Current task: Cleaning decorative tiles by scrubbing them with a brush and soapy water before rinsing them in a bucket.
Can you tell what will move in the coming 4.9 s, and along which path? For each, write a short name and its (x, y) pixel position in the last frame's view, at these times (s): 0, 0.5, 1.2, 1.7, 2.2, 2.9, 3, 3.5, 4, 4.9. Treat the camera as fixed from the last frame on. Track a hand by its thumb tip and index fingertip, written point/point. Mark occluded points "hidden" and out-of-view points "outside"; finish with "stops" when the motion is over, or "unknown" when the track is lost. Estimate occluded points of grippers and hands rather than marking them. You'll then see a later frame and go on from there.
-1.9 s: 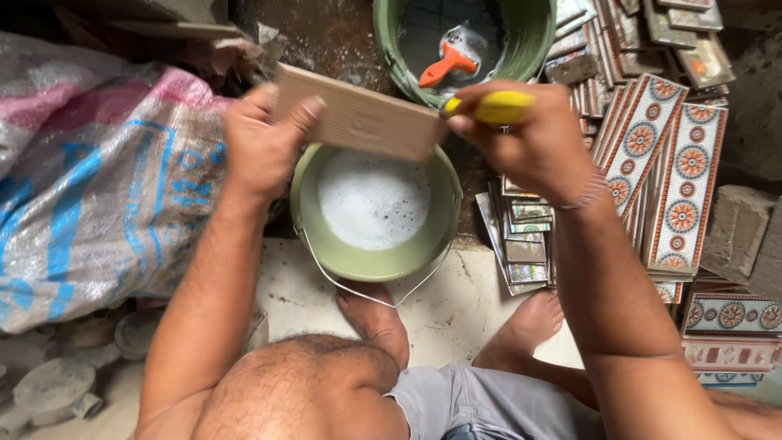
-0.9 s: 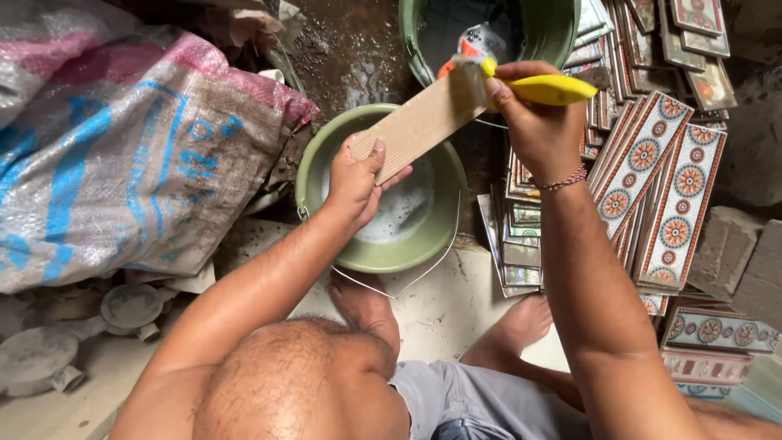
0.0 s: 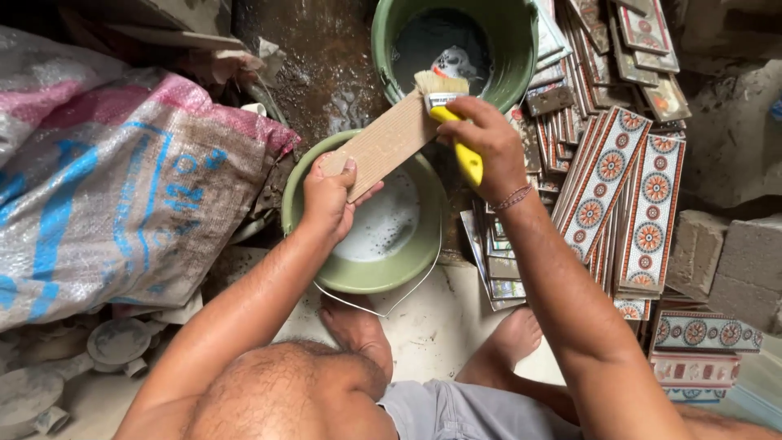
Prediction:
pink floral border tile: (385, 144) (389, 139) (392, 139) (389, 138) (385, 139) (393, 128) (394, 128) (387, 133) (398, 116) (411, 130)
yellow-handled brush: (456, 132) (410, 184) (424, 188) (430, 201) (465, 159) (425, 214) (464, 167) (475, 145) (415, 195) (529, 121)
left hand: (349, 159)/(337, 153) (352, 156)/(339, 153) (354, 156)/(344, 152) (351, 157)/(341, 154) (351, 156)/(341, 153) (347, 155)/(339, 157) (347, 155)/(339, 154) (350, 158)/(349, 159) (351, 149)/(357, 161) (364, 163)/(349, 152)
right hand: (441, 139)/(443, 130) (397, 191)/(395, 187) (416, 191)/(414, 192) (423, 209)/(415, 207) (453, 164)/(449, 163) (417, 225)/(404, 221) (443, 168)/(440, 170) (455, 144)/(454, 142) (401, 196)/(394, 196) (516, 106)/(517, 101)

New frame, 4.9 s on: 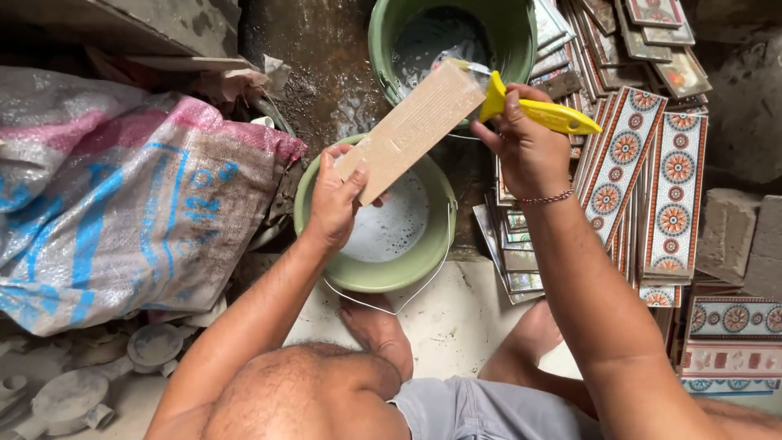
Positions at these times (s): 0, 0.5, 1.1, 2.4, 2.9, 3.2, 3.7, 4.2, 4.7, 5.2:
pink floral border tile: (409, 130) (398, 202) (371, 184) (389, 234) (390, 236) (382, 226) (367, 210) (374, 182) (347, 190) outside
yellow-handled brush: (525, 110) (418, 167) (431, 184) (382, 206) (390, 218) (419, 182) (411, 221) (460, 166) (430, 162) (345, 175)
left hand: (365, 165)/(350, 156) (394, 214)/(395, 208) (365, 192)/(375, 180) (352, 202)/(350, 209) (356, 206)/(355, 208) (368, 200)/(368, 200) (360, 194)/(359, 185) (353, 186)/(354, 181) (309, 187)/(315, 193) outside
right hand: (510, 96)/(513, 91) (390, 178)/(392, 169) (415, 189)/(410, 185) (376, 213)/(368, 202) (383, 230)/(383, 225) (411, 200)/(408, 190) (404, 224)/(401, 230) (433, 167)/(434, 167) (395, 169)/(396, 160) (309, 190)/(309, 180)

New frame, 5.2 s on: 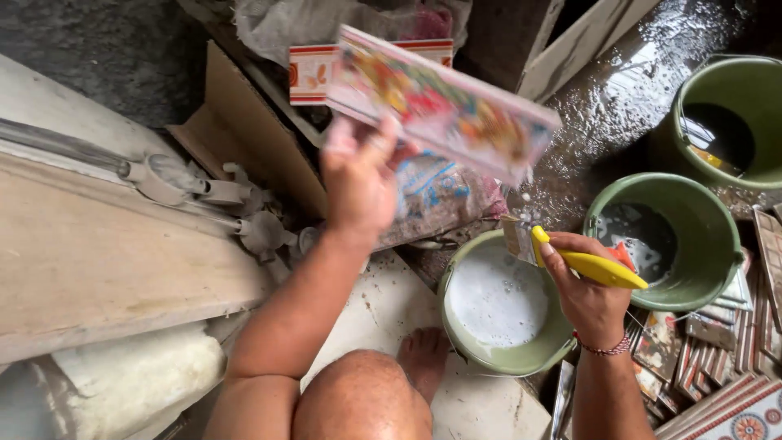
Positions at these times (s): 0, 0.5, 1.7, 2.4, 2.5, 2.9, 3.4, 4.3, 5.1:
pink floral border tile: (440, 105) (348, 37) hidden hidden hidden hidden hidden hidden hidden
yellow-handled brush: (572, 258) (566, 264) (534, 311) (535, 350) (524, 347) (492, 330) (474, 293) stops
green and white tiles: (734, 288) (734, 288) (734, 288) (734, 288) (734, 288) (734, 288) (734, 288) (740, 224) (658, 236)
left hand: (393, 117)/(380, 95) (317, 54)/(317, 56) (558, 279)/(558, 267) (635, 228)/(632, 240) (645, 241)/(642, 249) (660, 275)/(645, 261) (646, 243)/(640, 240) (651, 276)/(646, 264) (638, 244)/(646, 234)
right hand: (543, 247)/(550, 242) (539, 261)/(545, 251) (539, 316)/(547, 312) (577, 364)/(558, 358) (561, 354)/(559, 353) (534, 368)/(535, 323) (768, 290)/(774, 297) (731, 257)/(748, 264) (673, 238)/(670, 235)

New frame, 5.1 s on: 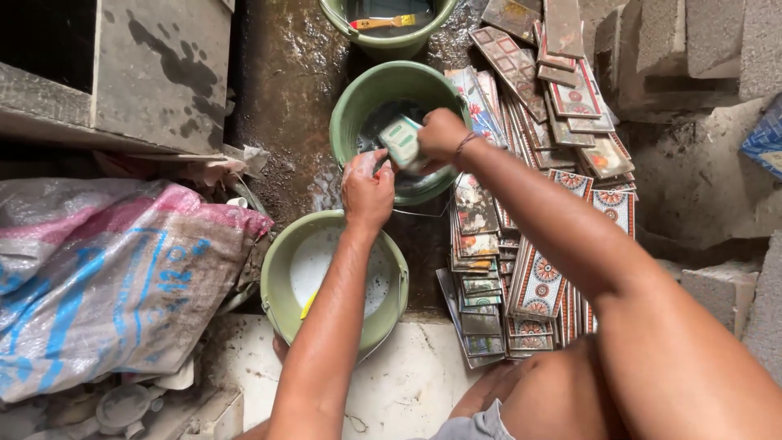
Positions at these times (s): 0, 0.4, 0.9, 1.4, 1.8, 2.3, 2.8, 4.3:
orange-handled brush: (400, 169) (400, 169) (400, 169) (400, 169) (400, 169) (400, 169) (374, 188) (391, 169)
green and white tiles: (403, 142) (385, 157) (386, 154) (395, 159) (373, 169) (395, 172) stops
blue tile with red flowers: (474, 104) (474, 104) (468, 98) (501, 58) (403, 147) stops
left hand: (386, 166)/(386, 153) (366, 176)/(371, 157) (407, 182)/(383, 166) (371, 162)/(378, 145) (361, 169)/(360, 162) (378, 193)/(350, 188) (380, 193)/(369, 198) (404, 170)/(381, 183)
right hand: (406, 140)/(409, 136) (430, 95)/(435, 97) (470, 145)/(507, 119) (514, 90)/(515, 85) (415, 146)/(425, 148) (422, 155)/(428, 143) (406, 193)/(410, 196) (393, 185)/(393, 176)

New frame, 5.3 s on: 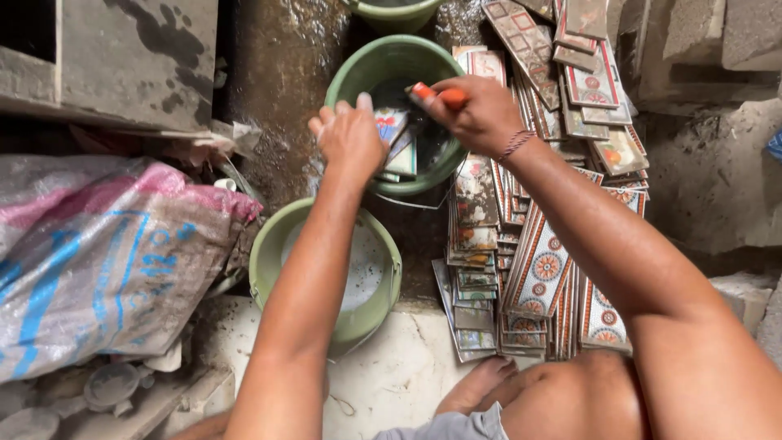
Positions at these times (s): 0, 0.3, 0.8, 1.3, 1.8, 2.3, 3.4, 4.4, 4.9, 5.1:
orange-handled brush: (437, 97) (400, 122) (394, 145) (377, 158) (413, 113) (421, 130) (417, 132) (414, 119) (417, 144) (388, 157)
blue tile with red flowers: (389, 127) (372, 140) (368, 128) (377, 134) (373, 139) (376, 137) (376, 131) stops
left hand: (380, 141)/(363, 110) (382, 159)/(351, 128) (367, 172)/(335, 109) (367, 171)/(333, 105) (367, 167)/(328, 101) (362, 165)/(331, 97) (366, 155)/(329, 92) (362, 155)/(335, 96) (357, 155)/(325, 93) (354, 152)/(330, 95)
right hand: (421, 101)/(429, 96) (404, 143)/(400, 129) (394, 162)/(388, 151) (375, 171)/(370, 161) (406, 116)/(411, 115) (420, 134)/(424, 136) (420, 134)/(421, 135) (409, 129)/(411, 128) (415, 160)/(416, 159) (397, 176)/(396, 173)

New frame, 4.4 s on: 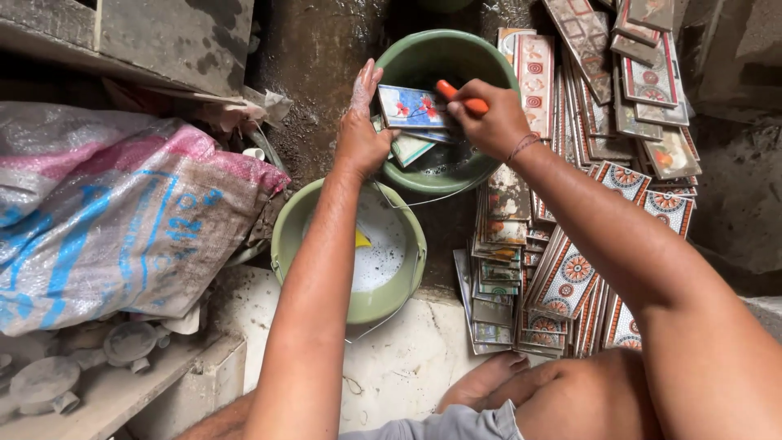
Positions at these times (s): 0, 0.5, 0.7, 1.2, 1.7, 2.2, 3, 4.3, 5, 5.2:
orange-handled brush: (458, 98) (459, 124) (432, 135) (501, 88) (456, 106) (430, 125) (462, 112) (423, 100) (448, 89) (460, 90)
blue tile with red flowers: (413, 108) (415, 107) (419, 109) (431, 94) (399, 109) (416, 118) (411, 106) (401, 115) (408, 106) (415, 107)
left hand: (398, 131)/(377, 66) (393, 131)/(368, 61) (390, 128)/(373, 64) (398, 99)/(396, 104) (381, 103)/(380, 107) (415, 154)/(383, 79) (397, 125)/(367, 75) (393, 128)/(363, 77) (402, 127)/(367, 77) (402, 126)/(368, 77)
right hand: (452, 107)/(453, 106) (454, 141)/(455, 140) (439, 155)/(438, 152) (492, 88)/(499, 92) (452, 110)/(455, 102) (427, 144)/(426, 139) (456, 124)/(456, 122) (424, 107)/(432, 101) (437, 81)/(447, 86) (444, 93)/(448, 95)

